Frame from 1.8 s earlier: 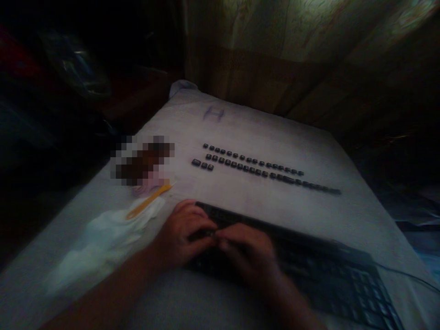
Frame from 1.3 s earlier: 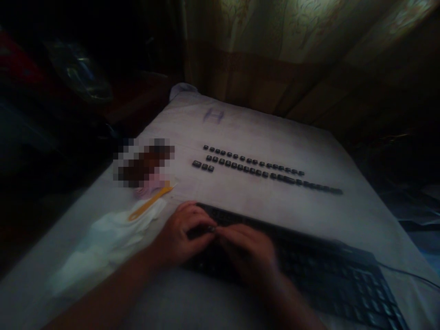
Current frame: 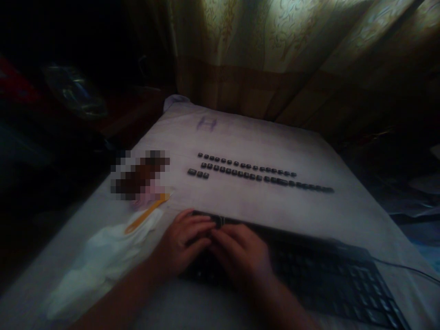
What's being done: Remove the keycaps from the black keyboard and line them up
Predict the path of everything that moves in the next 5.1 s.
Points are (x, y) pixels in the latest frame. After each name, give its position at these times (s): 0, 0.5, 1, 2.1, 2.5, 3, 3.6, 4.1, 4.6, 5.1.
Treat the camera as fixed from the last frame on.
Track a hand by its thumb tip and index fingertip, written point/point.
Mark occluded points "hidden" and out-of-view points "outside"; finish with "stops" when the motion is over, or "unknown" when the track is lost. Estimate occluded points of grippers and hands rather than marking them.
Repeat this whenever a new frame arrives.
wire keycap puller with black handle: (228, 222) hidden hidden hidden hidden hidden (225, 218) (233, 208) (251, 203) (256, 208)
small black keycap: (209, 234) (220, 226) (214, 182) (211, 177) stops
left hand: (207, 239)/(215, 227) (203, 237)/(208, 213) (191, 218)/(199, 212) (192, 217)/(199, 211) (191, 217)/(198, 211) (190, 216)/(197, 212) (191, 216)/(198, 211) stops
right hand: (214, 242)/(211, 235) (227, 234)/(221, 226) (217, 185)/(213, 181) (214, 180)/(213, 174) (219, 184)/(215, 177) (222, 234)/(211, 224) (226, 227)/(217, 224) (234, 217)/(231, 218) (243, 218)/(242, 217) (248, 213)/(243, 212)

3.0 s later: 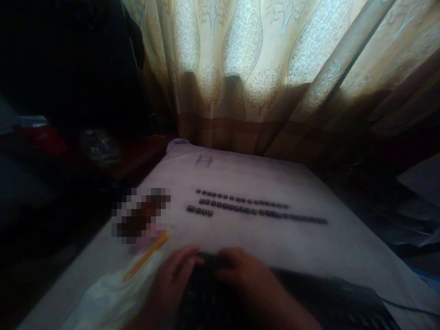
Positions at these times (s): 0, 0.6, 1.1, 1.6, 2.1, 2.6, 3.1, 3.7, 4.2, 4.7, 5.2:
wire keycap puller with black handle: hidden (225, 258) (232, 247) (247, 240) (252, 245) (247, 254) (244, 255) (240, 268) (235, 275) (238, 265) (243, 255)
left hand: (191, 258)/(197, 252) (192, 257)/(198, 251) (194, 258)/(199, 249) (194, 258)/(199, 250) (195, 258)/(199, 250) (195, 259)/(199, 250) (195, 258)/(198, 249) (195, 260)/(198, 249) (200, 266)/(205, 255) (203, 269)/(209, 260) (203, 269)/(209, 259)
right hand: (223, 278)/(212, 266) (226, 269)/(218, 266) (233, 256)/(230, 258) (241, 258)/(240, 256) (245, 251)/(242, 250) (239, 263)/(237, 262) (237, 265)/(234, 266) (235, 279)/(228, 279) (230, 283)/(226, 286) (232, 275)/(227, 275) (235, 263)/(234, 271)

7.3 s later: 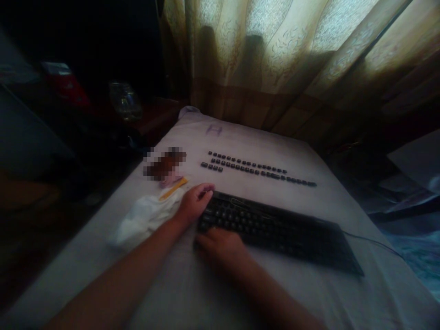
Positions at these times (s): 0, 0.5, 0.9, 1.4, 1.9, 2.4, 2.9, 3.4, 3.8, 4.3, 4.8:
small black keycap: (197, 244) (206, 228) (234, 182) (235, 179) (233, 177) (231, 175) (234, 176) (234, 180) (232, 178) (229, 171) (225, 170)
right hand: (199, 248)/(199, 246) (211, 234)/(206, 229) (238, 183)/(234, 184) (236, 182)/(234, 182) (233, 178)/(237, 181) (231, 174)/(235, 176) (235, 178)/(232, 177) (235, 182)/(231, 180) (233, 180)/(231, 181) (231, 175)/(229, 174) (227, 173)/(225, 172)

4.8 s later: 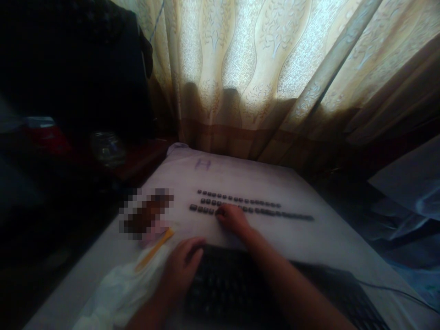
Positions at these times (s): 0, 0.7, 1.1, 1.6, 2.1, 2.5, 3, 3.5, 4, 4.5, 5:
wire keycap puller with black handle: hidden hidden hidden hidden hidden (268, 247) (295, 231) (328, 205) (318, 201) stops
left hand: (199, 250)/(204, 242) (199, 250)/(204, 241) (199, 250)/(205, 241) (199, 250)/(204, 241) (200, 248)/(201, 238) (203, 249)/(204, 237) (201, 239)/(202, 235) (204, 215)/(208, 202) (212, 216)/(215, 206) (210, 214)/(212, 206) (206, 211)/(209, 207)
right hand: (220, 215)/(218, 213) (219, 214)/(218, 213) (220, 215)/(218, 210) (254, 249)/(249, 247) (272, 272)/(261, 268) (278, 260)/(267, 247) (291, 242)/(286, 244) (314, 213)/(306, 213) (307, 209)/(299, 209) stops

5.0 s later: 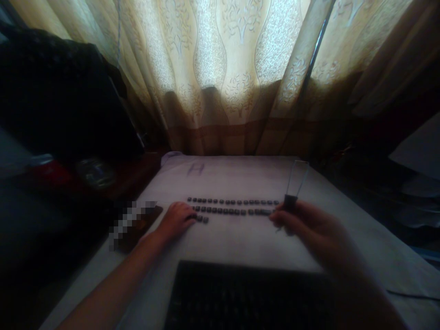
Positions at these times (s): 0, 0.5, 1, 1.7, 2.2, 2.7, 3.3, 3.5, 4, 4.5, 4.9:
wire keycap puller with black handle: (290, 204) (291, 203) (290, 204) (311, 207) (265, 241) (248, 269) (242, 272) (235, 280) (228, 283) (234, 279) (235, 278)
left hand: (194, 220)/(197, 216) (204, 223)/(207, 218) (204, 222)/(207, 217) (180, 251)/(187, 250) (185, 254)/(194, 255) (186, 254)/(195, 259) (186, 255)/(196, 260) (186, 255)/(196, 260) (187, 256)/(196, 260) (190, 259)/(201, 262) (190, 260)/(201, 263)
right hand: (276, 214)/(272, 216) (277, 213)/(274, 214) (277, 213)/(274, 214) (284, 207)/(285, 214) (247, 246)/(250, 245) (237, 276)/(235, 270) (236, 279)/(229, 275) (230, 286)/(221, 285) (223, 288)/(215, 290) (226, 288)/(221, 288) (227, 285)/(224, 286)

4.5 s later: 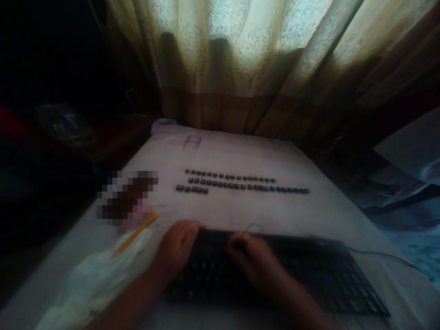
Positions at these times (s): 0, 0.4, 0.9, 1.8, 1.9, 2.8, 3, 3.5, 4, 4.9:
wire keycap puller with black handle: (240, 244) (241, 243) (257, 227) (256, 236) (253, 241) (266, 234) (268, 235) hidden hidden (280, 238)
small black keycap: hidden hidden hidden (227, 253) (224, 258) (209, 238) (212, 239) (215, 243) (221, 253) (223, 250)
left hand: (195, 227)/(204, 230) (195, 227)/(204, 230) (196, 228)/(204, 230) (228, 269)/(224, 246) (228, 269)/(225, 252) (209, 244)/(212, 233) (208, 243)/(213, 231) (211, 248)/(216, 236) (219, 258)/(222, 248) (218, 256)/(224, 242)
right hand: (231, 251)/(226, 251) (232, 248)/(229, 249) (242, 229)/(246, 233) (238, 242)/(239, 241) (236, 246)/(236, 246) (273, 235)/(254, 231) (275, 240)/(255, 239) (277, 235)/(261, 237) (251, 242)/(239, 240) (229, 260)/(220, 250)

